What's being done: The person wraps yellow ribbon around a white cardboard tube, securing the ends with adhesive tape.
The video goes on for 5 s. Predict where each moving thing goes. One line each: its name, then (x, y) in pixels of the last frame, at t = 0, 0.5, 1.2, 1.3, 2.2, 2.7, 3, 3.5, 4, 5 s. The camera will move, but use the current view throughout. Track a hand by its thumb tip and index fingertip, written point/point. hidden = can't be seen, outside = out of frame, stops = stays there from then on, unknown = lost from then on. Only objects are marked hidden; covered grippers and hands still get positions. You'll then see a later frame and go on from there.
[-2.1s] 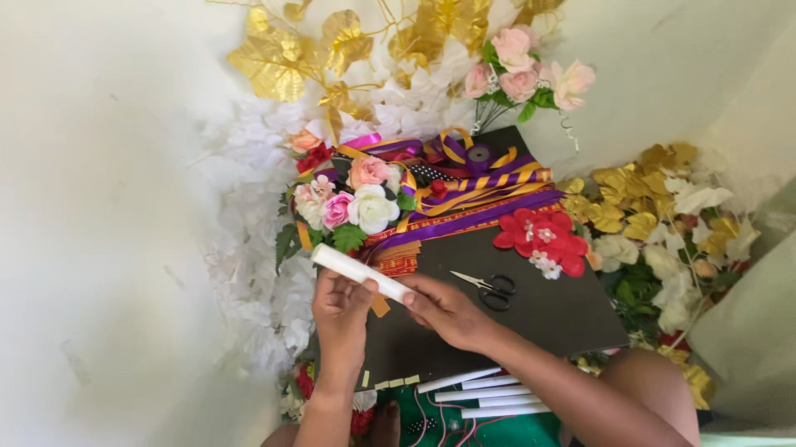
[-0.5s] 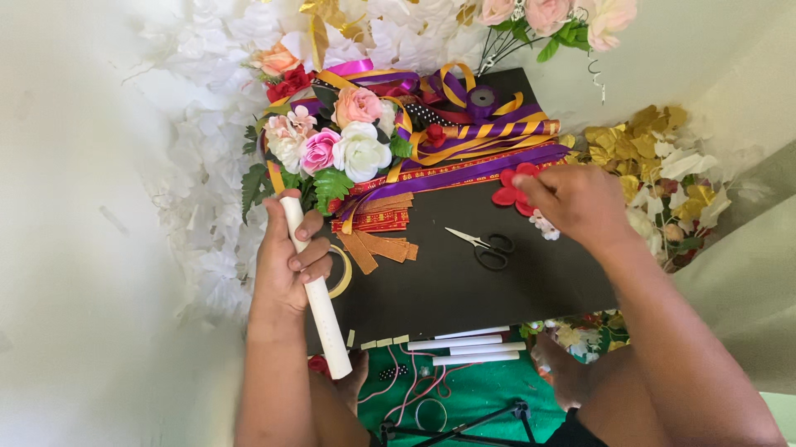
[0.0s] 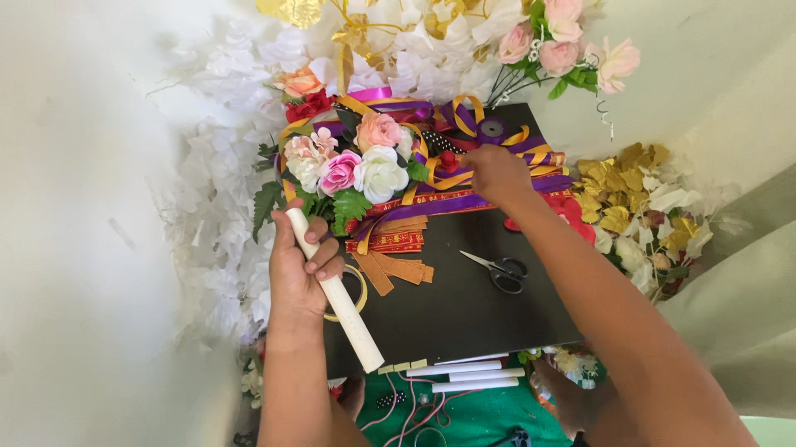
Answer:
white cardboard tube: (335, 291) (346, 285) (393, 300) (398, 314) outside outside outside (394, 429) (428, 272) (423, 265)
yellow ribbon strip: (479, 171) (437, 156) (563, 117) (560, 152) (534, 446) outside outside (451, 430) (502, 309) (486, 306)
small piece of adhesive tape: (419, 364) (419, 364) (419, 364) (419, 364) (419, 364) (419, 364) (413, 358) (419, 308) (512, 219) (486, 224)
left hand: (274, 213)/(299, 205) (290, 206)/(313, 199) (372, 231)/(391, 221) (385, 245)/(402, 230) (490, 405)/(486, 341) outside/(494, 432) outside/(481, 444) (436, 408)/(438, 383) (501, 255)/(513, 236) (482, 232)/(485, 216)
right hand: (473, 171)/(462, 163) (444, 144)/(438, 136) outside unknown

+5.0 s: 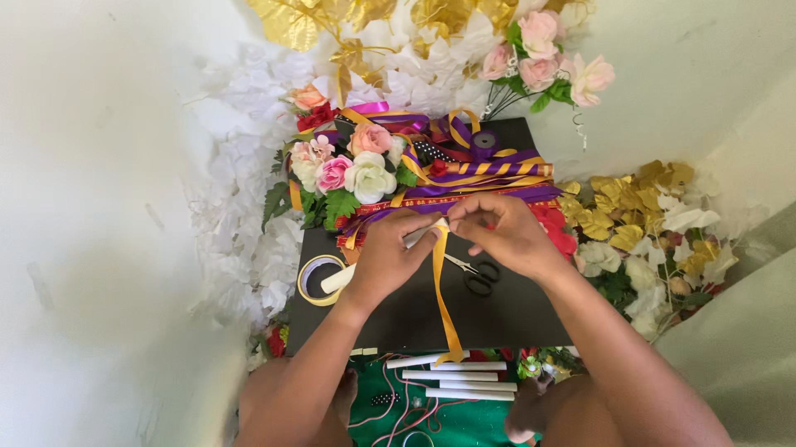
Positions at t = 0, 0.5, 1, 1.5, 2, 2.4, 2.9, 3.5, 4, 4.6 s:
yellow ribbon strip: (439, 296) (424, 297) (416, 293) (415, 296) (417, 297) (414, 296) (410, 294) (407, 286) (413, 286) (426, 282)
small piece of adhesive tape: (445, 221) (440, 222) (445, 234) (440, 239) (442, 240) (444, 232) (451, 244) (435, 227) (433, 222) (431, 217)
left hand: (440, 227)/(445, 213) (420, 224)/(427, 211) (423, 233)/(434, 219) (429, 245)/(439, 235) (430, 245)/(440, 231) (427, 244)/(438, 227) (433, 246)/(441, 224) (421, 235)/(432, 215) (418, 229)/(427, 210) (419, 229)/(426, 203)
right hand: (454, 228)/(450, 220) (444, 223)/(443, 216) (444, 230)/(443, 227) (438, 235)/(436, 235) (437, 236)/(436, 234) (437, 238)/(440, 218) (447, 234)/(447, 208) (450, 216)/(443, 184) (431, 222)/(443, 174) (430, 228)/(440, 167)

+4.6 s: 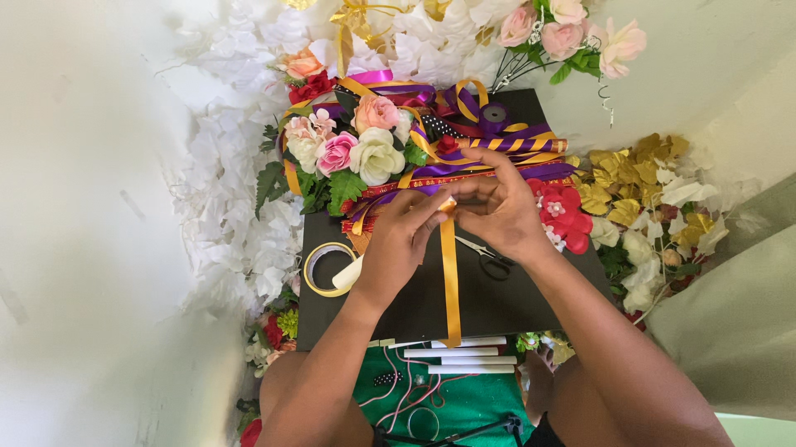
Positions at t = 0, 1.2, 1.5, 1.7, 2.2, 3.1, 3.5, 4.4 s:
white cardboard tube: (394, 242) (408, 255) (411, 258) (410, 257) (414, 260) (414, 268) (416, 267) (427, 255)
yellow ribbon strip: (450, 273) (463, 264) (465, 261) (465, 262) (460, 261) (462, 262) (458, 261) (464, 253)
small piece of adhesive tape: (449, 202) (436, 193) (436, 194) (431, 198) hidden hidden hidden hidden
left hand: (442, 217)/(451, 189) (434, 226)/(425, 179) (437, 225)/(424, 181) (419, 204)/(423, 185) (414, 200)/(420, 189) (406, 198)/(418, 196) (408, 203)/(423, 192) (437, 227)/(419, 190)
right hand: (451, 215)/(462, 148) (440, 208)/(444, 185) (440, 206)/(443, 195) (432, 211)/(437, 200) (428, 216)/(433, 206) (421, 217)/(428, 210) (420, 215)/(426, 207) (431, 212)/(434, 207)

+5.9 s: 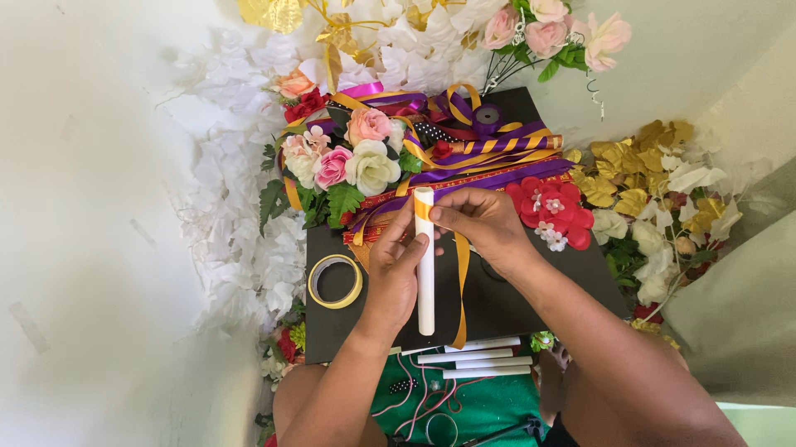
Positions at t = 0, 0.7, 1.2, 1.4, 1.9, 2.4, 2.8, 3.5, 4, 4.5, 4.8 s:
left hand: (429, 236)/(415, 191) (432, 240)/(420, 198) (424, 234)/(415, 199) (432, 238)/(417, 198) (424, 232)/(411, 200) (420, 229)/(411, 202) (418, 230)/(411, 202) (424, 230)/(422, 208) (432, 235)/(415, 204) (424, 232)/(404, 198) (423, 232)/(407, 203)
right hand: (428, 215)/(430, 208) (428, 215)/(433, 210) (426, 218)/(432, 214) (425, 217)/(431, 215) (423, 219)/(427, 220) (423, 220)/(424, 222) (418, 222)/(421, 224) (425, 223)/(430, 222) (425, 222)/(430, 221) (424, 225)/(425, 218) (420, 221)/(423, 216)

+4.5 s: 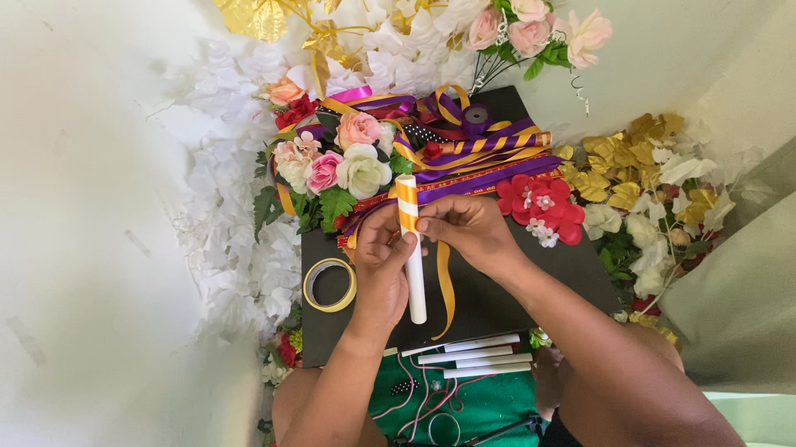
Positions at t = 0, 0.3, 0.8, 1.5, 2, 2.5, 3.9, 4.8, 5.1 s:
white cardboard tube: (413, 248) (410, 250) (410, 243) (408, 244) (404, 250) (405, 247) (410, 240) (410, 234) (409, 229)
yellow ribbon strip: (443, 251) (445, 253) (447, 253) (409, 222) (402, 219) (404, 223) (408, 222) (408, 219) (407, 215)

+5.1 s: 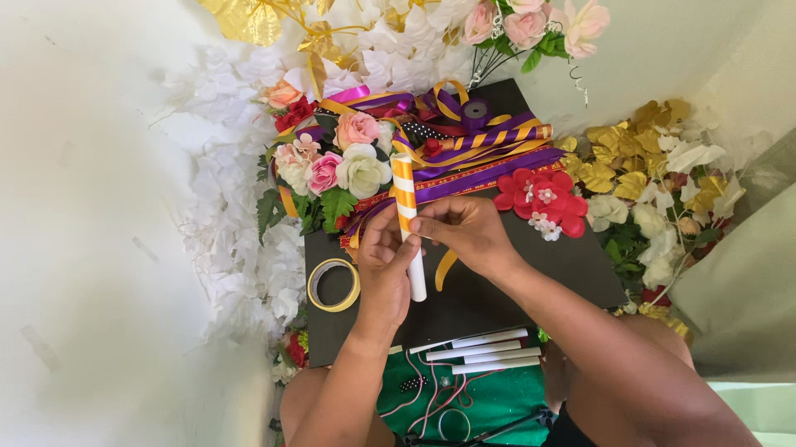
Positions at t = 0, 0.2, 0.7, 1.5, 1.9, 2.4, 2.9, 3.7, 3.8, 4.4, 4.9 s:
white cardboard tube: (409, 227) (409, 228) (407, 228) (408, 224) (407, 225) (405, 228) (408, 221) (414, 210) stops
left hand: (416, 234)/(396, 201) (413, 231)/(394, 203) (412, 232)/(393, 206) (408, 233)/(398, 209) (404, 231)/(398, 209) (401, 230)/(397, 211) (412, 231)/(397, 205) (420, 234)/(402, 201) (423, 236)/(404, 201) (421, 237)/(400, 200) (419, 242)/(399, 204)

